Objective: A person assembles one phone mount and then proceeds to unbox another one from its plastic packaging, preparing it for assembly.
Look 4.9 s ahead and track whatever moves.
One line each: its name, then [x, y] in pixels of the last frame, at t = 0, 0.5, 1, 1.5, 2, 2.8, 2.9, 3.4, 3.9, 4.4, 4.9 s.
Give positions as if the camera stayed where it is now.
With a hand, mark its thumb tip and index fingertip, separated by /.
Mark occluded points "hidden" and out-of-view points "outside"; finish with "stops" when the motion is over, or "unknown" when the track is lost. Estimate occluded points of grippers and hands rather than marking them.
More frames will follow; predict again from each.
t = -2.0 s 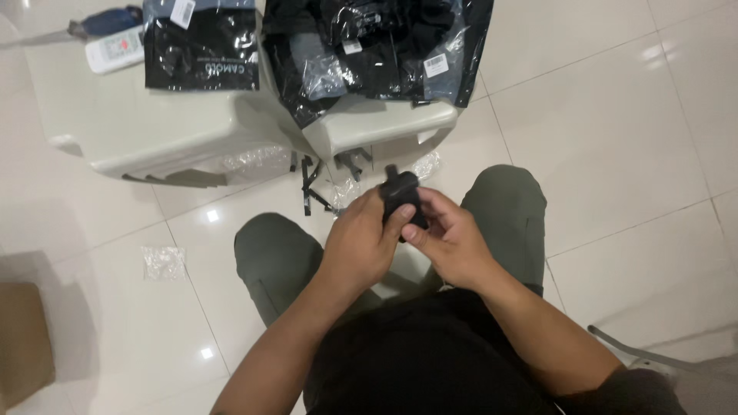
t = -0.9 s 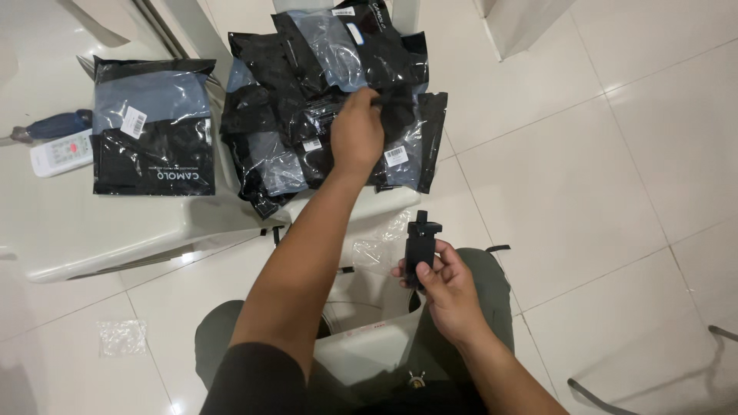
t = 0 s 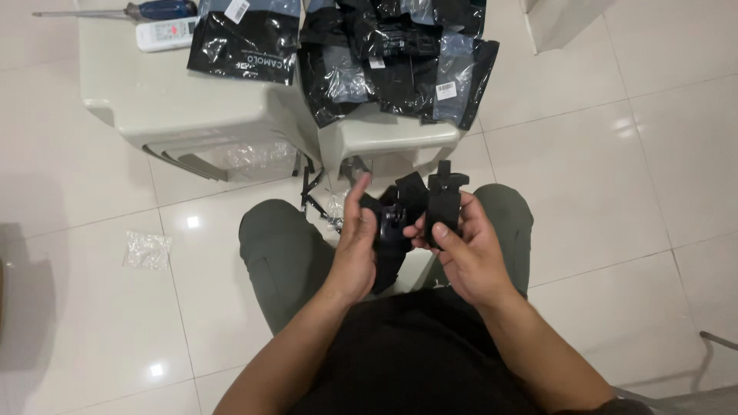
black phone clamp holder: [444, 205] [435, 220] [432, 212] [444, 204] [442, 192] [464, 199] [463, 202] [469, 207] [467, 238] [457, 253] [451, 253]
black strap with mount base: [392, 225] [387, 243] [373, 230] [385, 243] [390, 245] [393, 248] [393, 251] [388, 247] [382, 251] [374, 252] [374, 252]
left hand: [368, 207]/[369, 175] [399, 252]/[405, 229] [366, 230]/[372, 217] [390, 242]/[386, 215] [401, 246]/[399, 225] [419, 292]/[409, 219] [419, 294]/[409, 224] [400, 271]/[395, 214] [390, 275]/[390, 207] [369, 268]/[392, 213] [384, 260]/[396, 226]
right hand: [438, 232]/[441, 202] [437, 242]/[429, 216] [439, 229]/[429, 210] [443, 238]/[438, 198] [433, 226]/[451, 183] [449, 239]/[472, 185] [447, 243]/[475, 181] [457, 242]/[501, 184] [460, 243]/[488, 221] [454, 258]/[461, 238] [451, 257]/[454, 239]

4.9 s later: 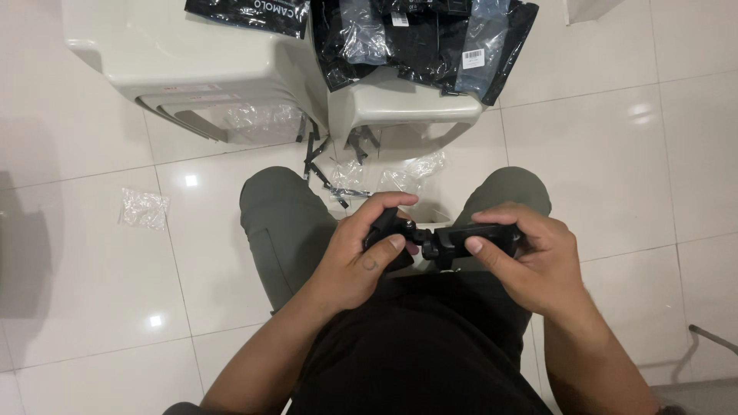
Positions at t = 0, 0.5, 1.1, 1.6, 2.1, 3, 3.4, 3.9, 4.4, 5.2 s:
black phone clamp holder: [473, 241] [475, 229] [479, 233] [476, 243] [478, 239] [451, 214] [441, 209] [460, 209] [456, 194] [423, 182]
black strap with mount base: [392, 236] [393, 237] [396, 247] [394, 246] [406, 250] [391, 232] [379, 228] [395, 238] [399, 237] [401, 255]
left hand: [403, 246]/[417, 209] [385, 210]/[426, 204] [441, 303]/[430, 219] [433, 297]/[426, 223] [443, 309]/[435, 223] [420, 243]/[409, 218] [414, 240]/[402, 213] [429, 288]/[414, 200] [420, 267]/[417, 213] [397, 210]/[421, 222]
right hand: [471, 245]/[477, 226] [473, 234]/[476, 214] [485, 244]/[489, 225] [483, 253]/[486, 235] [477, 246]/[477, 229] [453, 233]/[458, 182] [461, 222]/[465, 180] [479, 214]/[489, 176] [473, 195]/[473, 155] [429, 188]/[443, 125]

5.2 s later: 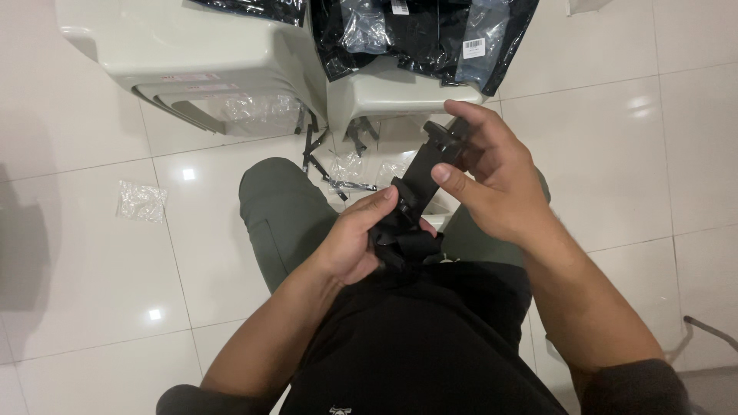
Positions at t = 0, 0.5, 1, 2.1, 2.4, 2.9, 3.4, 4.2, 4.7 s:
black phone clamp holder: [427, 169] [420, 162] [418, 158] [418, 161] [411, 162] [381, 138] [390, 136] [390, 108] [389, 105]
black strap with mount base: [404, 243] [404, 246] [401, 237] [398, 241] [398, 240] [392, 214] [395, 212] [407, 163] [397, 172]
black thumb screw: hidden hidden hidden hidden hidden hidden hidden [444, 76] [459, 129]
left hand: [400, 198]/[424, 210] [385, 193]/[427, 218] [376, 196]/[418, 210] [379, 190]/[418, 215] [378, 192]/[410, 214] [367, 171]/[402, 174] [366, 166]/[413, 178] [391, 139]/[411, 138] [381, 143]/[410, 146]
right hand: [433, 175]/[448, 111] [422, 171]/[429, 108] [438, 157]/[440, 100] [422, 169]/[430, 113] [413, 170]/[418, 118] [418, 189]/[416, 162] [409, 212]/[410, 186] [451, 101]/[440, 87] [459, 140]/[464, 121]

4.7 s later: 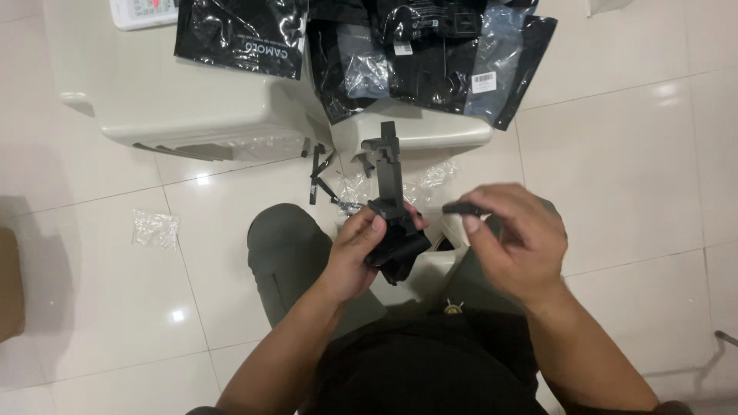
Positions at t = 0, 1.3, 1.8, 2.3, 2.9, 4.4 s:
black phone clamp holder: [389, 176] [399, 298] [399, 269] [416, 263] [407, 251] [408, 240]
black strap with mount base: [399, 248] [405, 362] [406, 336] [417, 332] [412, 321] [408, 304]
black thumb screw: [464, 209] [436, 335] [430, 320] [443, 315] [441, 299] [432, 298]
left hand: [382, 222]/[412, 215] [397, 347]/[410, 330] [391, 315]/[405, 315] [406, 312]/[417, 309] [399, 295]/[411, 295] [390, 283]/[408, 275]
right hand: [464, 220]/[469, 202] [435, 350]/[439, 329] [439, 340]/[445, 320] [449, 339]/[457, 313] [438, 313]/[441, 296] [440, 308]/[452, 307]

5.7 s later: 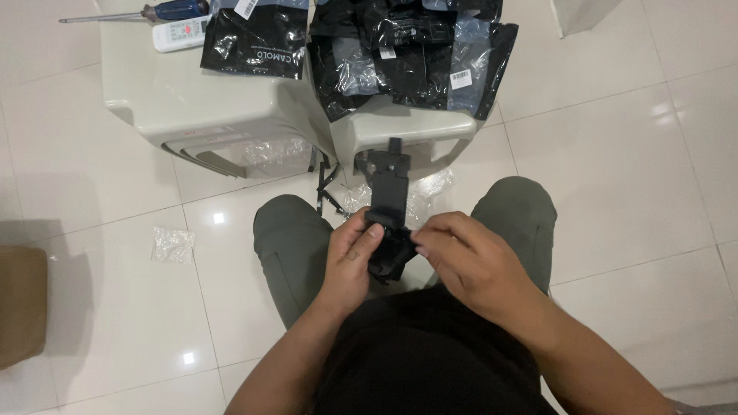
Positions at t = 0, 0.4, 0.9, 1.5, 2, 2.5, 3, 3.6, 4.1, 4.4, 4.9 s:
black phone clamp holder: [389, 189] [387, 192] [388, 194] [401, 200] [388, 194] [395, 185] [394, 181] [377, 192] [381, 183] [383, 186] [396, 198]
black strap with mount base: [391, 255] [390, 257] [390, 254] [406, 263] [385, 259] [394, 257] [390, 252] [392, 253] [385, 260] [387, 256] [396, 253]
left hand: [374, 233]/[393, 230] [376, 234]/[393, 234] [375, 233]/[391, 234] [394, 242]/[409, 239] [375, 230]/[392, 218] [380, 229]/[391, 205] [376, 225]/[393, 210] [390, 245]/[389, 214] [372, 228]/[394, 207] [369, 213]/[397, 209] [383, 238]/[386, 207]
right hand: [419, 255]/[415, 241] [417, 249]/[412, 232] [406, 259]/[419, 233] [425, 254]/[446, 252] [405, 264]/[428, 243] [414, 245]/[434, 243] [413, 250]/[427, 228] [407, 257]/[430, 241] [402, 251]/[432, 236] [405, 257]/[431, 238] [420, 231]/[425, 252]

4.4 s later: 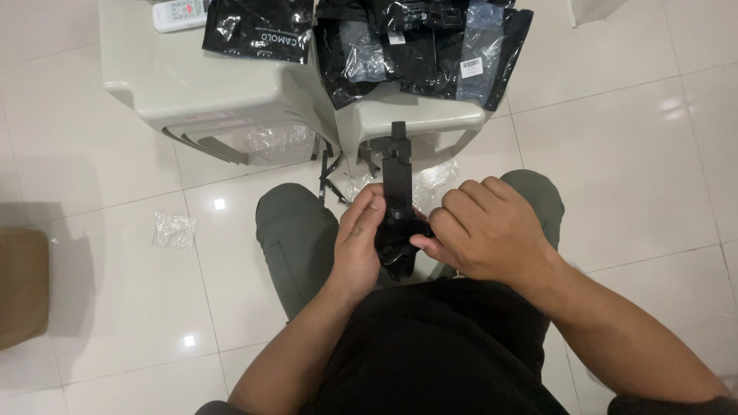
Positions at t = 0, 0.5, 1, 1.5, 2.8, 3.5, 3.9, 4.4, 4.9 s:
black phone clamp holder: [397, 175] [410, 189] [396, 176] [383, 205] [338, 186] [378, 182] [377, 179] [387, 189] [402, 186]
black strap with mount base: [398, 248] [408, 245] [405, 254] [394, 245] [378, 232] [388, 236] [389, 237] [400, 252] [398, 252]
black thumb screw: [421, 229] [425, 230] [432, 226] [422, 232] [397, 221] [401, 225] [407, 223] [415, 230] [425, 224]
left hand: [381, 203]/[410, 200] [395, 230]/[399, 197] [396, 221]/[415, 201] [390, 237]/[382, 217] [334, 199]/[362, 194] [360, 197]/[375, 206] [367, 189]/[388, 202] [378, 199]/[396, 210] [402, 218]/[407, 199]
right hand: [417, 250]/[444, 231] [432, 222]/[435, 244] [419, 244]/[435, 228] [416, 246]/[434, 238] [412, 241]/[412, 216] [404, 241]/[427, 226] [401, 241]/[425, 222] [410, 241]/[431, 234] [422, 235]/[435, 239]

